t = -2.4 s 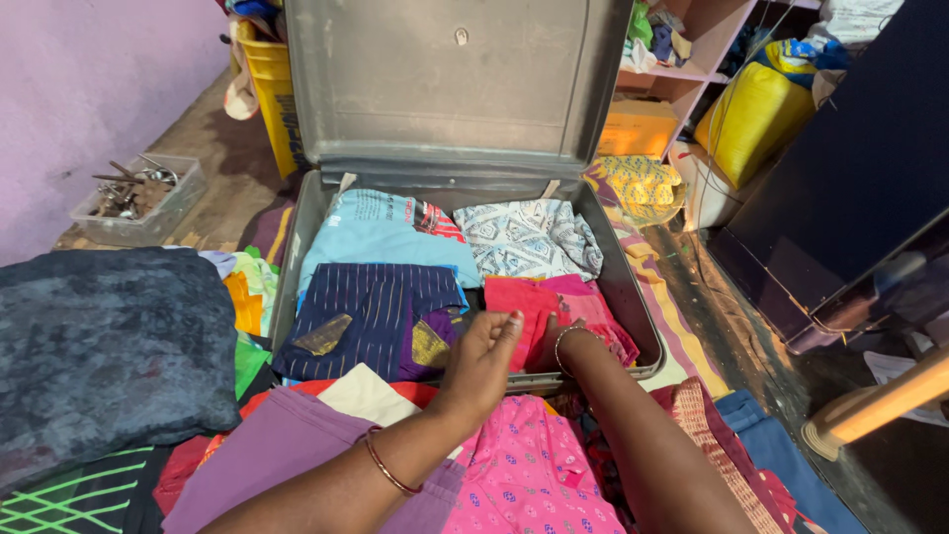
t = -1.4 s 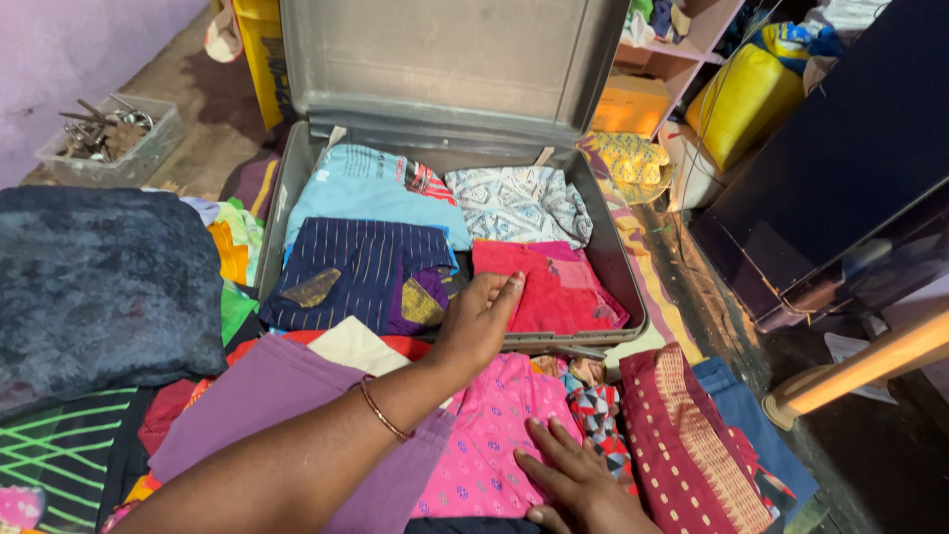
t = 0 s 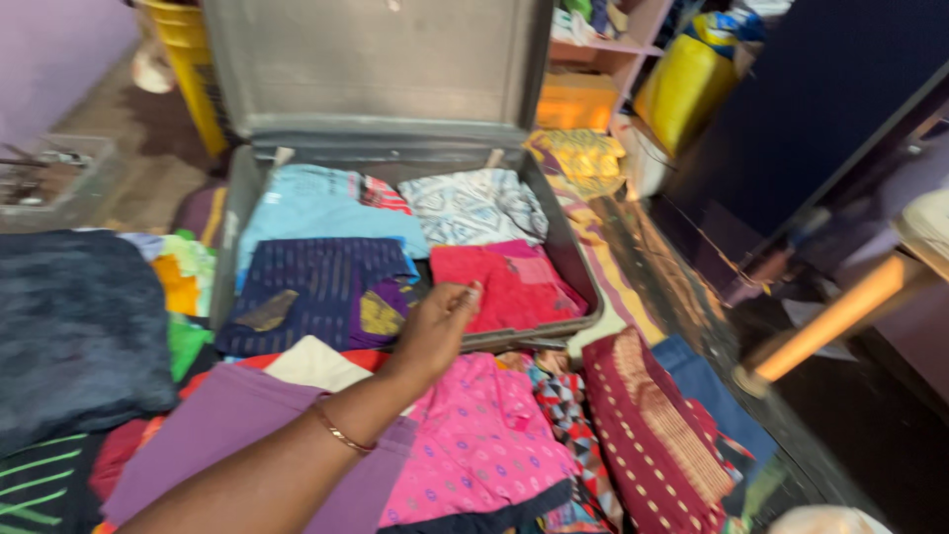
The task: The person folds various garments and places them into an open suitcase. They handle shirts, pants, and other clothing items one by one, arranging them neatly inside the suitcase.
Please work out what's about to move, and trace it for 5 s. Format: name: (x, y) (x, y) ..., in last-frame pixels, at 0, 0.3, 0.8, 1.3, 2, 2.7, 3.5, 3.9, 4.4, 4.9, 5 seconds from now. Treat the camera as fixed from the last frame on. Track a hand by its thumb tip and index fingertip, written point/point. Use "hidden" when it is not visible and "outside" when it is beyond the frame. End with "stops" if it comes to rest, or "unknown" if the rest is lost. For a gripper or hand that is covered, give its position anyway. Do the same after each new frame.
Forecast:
maroon garment with gold dots: (652, 433) (652, 433) (652, 433) (652, 433) (652, 433) (648, 412) (663, 416) (640, 402) (540, 361) (520, 341) (517, 338)
left hand: (474, 289)/(475, 304) (472, 290)/(472, 306) (469, 295)/(467, 307) (476, 289)/(475, 306) (475, 291)/(477, 308) (472, 296)/(474, 312) (480, 305)/(479, 321) (491, 308)/(485, 323) (486, 329)/(514, 321) (505, 366)/(518, 299) (503, 364)/(517, 297)
right hand: (578, 370)/(565, 342) (498, 292)/(499, 277) (490, 276)/(496, 263) (534, 370)/(530, 340) (470, 482)/(449, 450) (645, 418)/(680, 392) (601, 440)/(635, 397) (636, 425)/(668, 372) (612, 373)/(591, 330) (542, 386)/(567, 326) (534, 389)/(564, 327)

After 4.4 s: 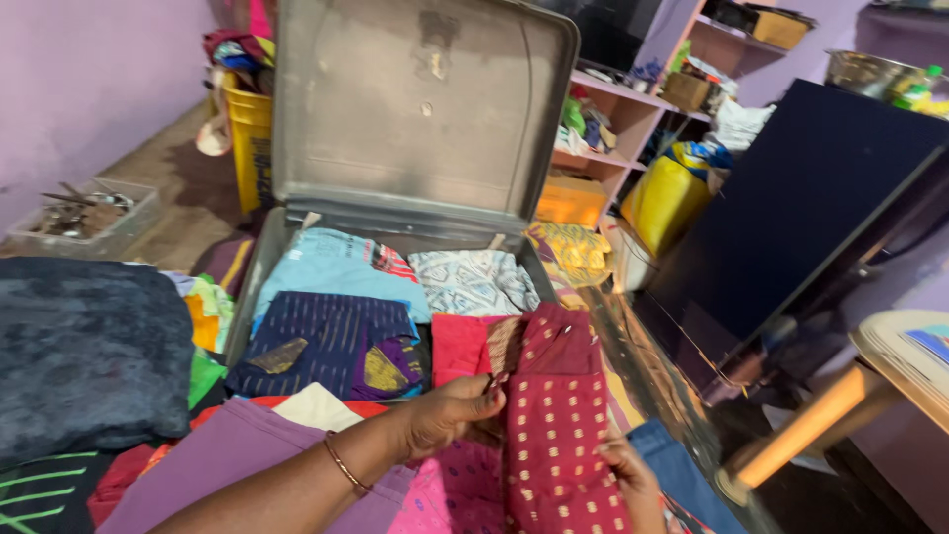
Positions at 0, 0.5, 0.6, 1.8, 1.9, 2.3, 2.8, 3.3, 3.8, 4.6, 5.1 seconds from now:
maroon garment with gold dots: (558, 423) (540, 403) (537, 399) (521, 343) (523, 343) (523, 334) (529, 334) (539, 323) stops
red, black and grey triangle-print garment: (675, 519) (675, 519) (675, 519) (675, 519) (675, 519) (675, 519) (675, 519) (675, 519) (675, 519) (615, 400) (592, 412)
left hand: (503, 397)/(525, 395) (516, 436)/(530, 374) (515, 433)/(530, 372) (475, 350)/(456, 346) (476, 351)/(460, 346) (476, 355)/(469, 355) (483, 360)/(480, 362) (489, 370)/(485, 368) (490, 373)/(484, 368) (519, 437)/(531, 405) (504, 402)/(494, 354)
right hand: (612, 456)/(592, 413) (544, 464)/(569, 408) (537, 467)/(566, 409) (554, 359)/(556, 356) (557, 363)/(562, 361) (512, 389)/(528, 374) (503, 399)/(516, 399) (634, 456)/(630, 428) outside/(575, 502) (676, 468)/(653, 437) (623, 469)/(621, 441)

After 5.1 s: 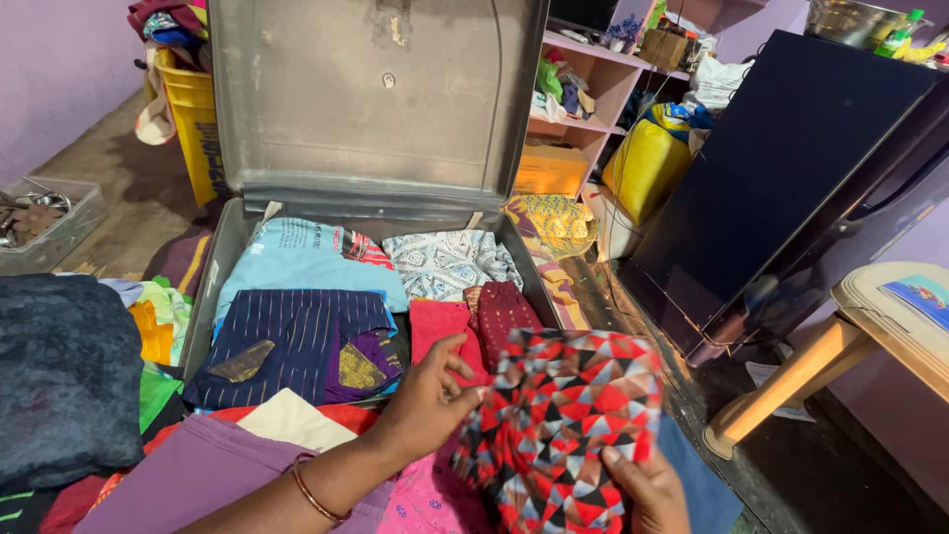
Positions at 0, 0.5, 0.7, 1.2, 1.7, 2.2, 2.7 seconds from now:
red, black and grey triangle-print garment: (566, 427) (554, 399) (573, 389) (499, 396) (480, 390) (457, 315) (422, 336)
left hand: (481, 394)/(468, 343) (502, 526)/(547, 431) (498, 407)/(480, 350) (491, 387)/(502, 359) (478, 378)/(477, 346) (390, 317)/(379, 298) (387, 322)/(383, 309)
right hand: (609, 452)/(606, 422) (575, 413)/(572, 378) (610, 389)/(601, 358) (518, 396)/(511, 365) (504, 384)/(484, 373) (471, 296)/(462, 303) (426, 350)/(442, 344)

